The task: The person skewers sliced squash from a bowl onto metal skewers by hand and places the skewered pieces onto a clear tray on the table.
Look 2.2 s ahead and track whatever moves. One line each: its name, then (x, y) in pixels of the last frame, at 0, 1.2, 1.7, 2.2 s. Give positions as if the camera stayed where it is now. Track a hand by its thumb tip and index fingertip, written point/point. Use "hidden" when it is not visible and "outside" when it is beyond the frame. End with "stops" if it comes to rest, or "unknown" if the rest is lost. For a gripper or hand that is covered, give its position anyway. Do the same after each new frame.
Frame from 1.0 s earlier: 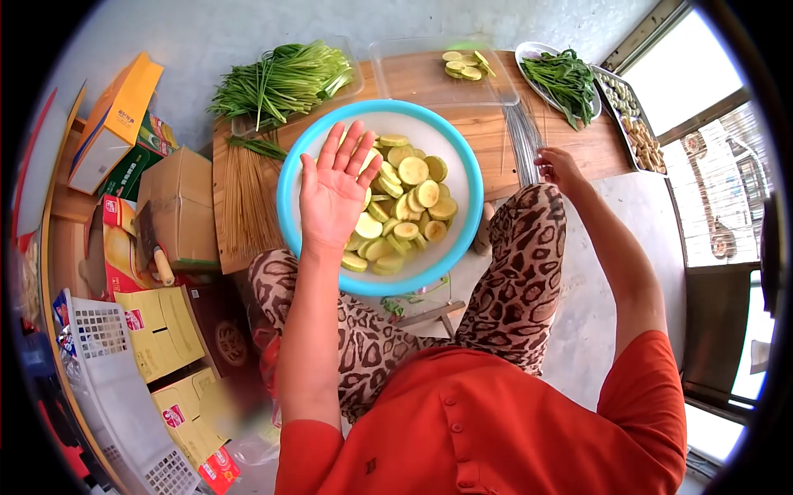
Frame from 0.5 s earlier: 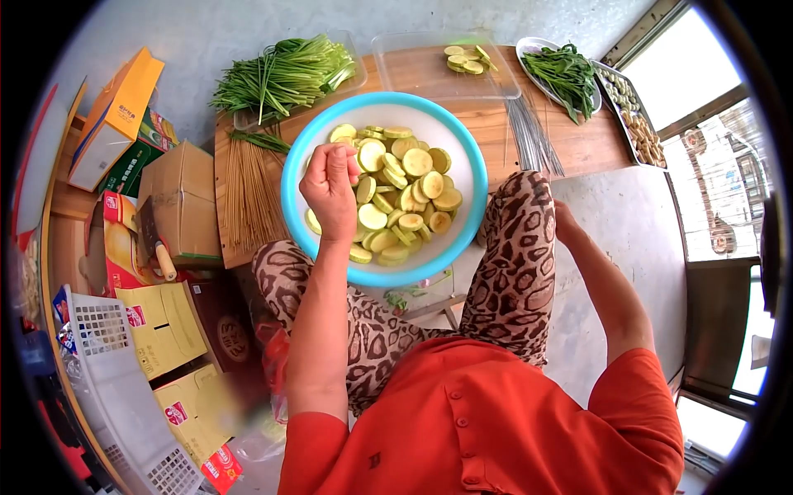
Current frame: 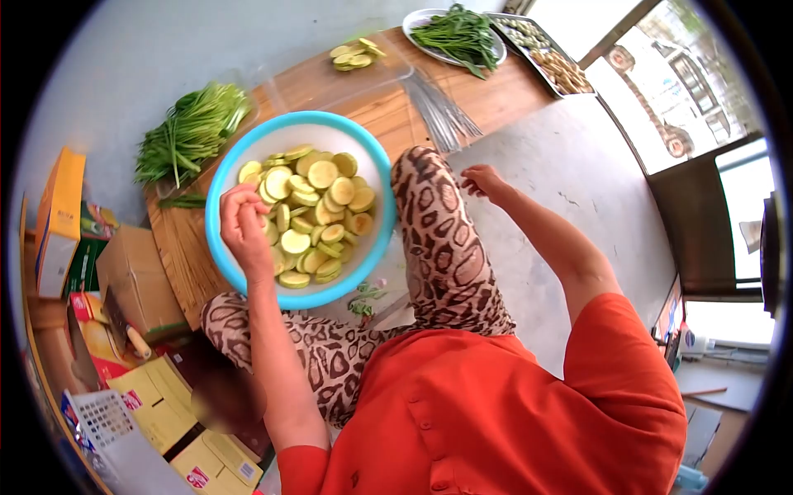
thin metal skewer: hidden (462, 120) (353, 193) (274, 224)
left hand: (247, 202)/(257, 199) (286, 187)/(291, 181) (274, 185)/(293, 181) (243, 199)/(260, 192)
right hand: (464, 172)/(461, 176) (466, 154)/(465, 157) (405, 199)/(410, 209) (326, 248)/(332, 259)

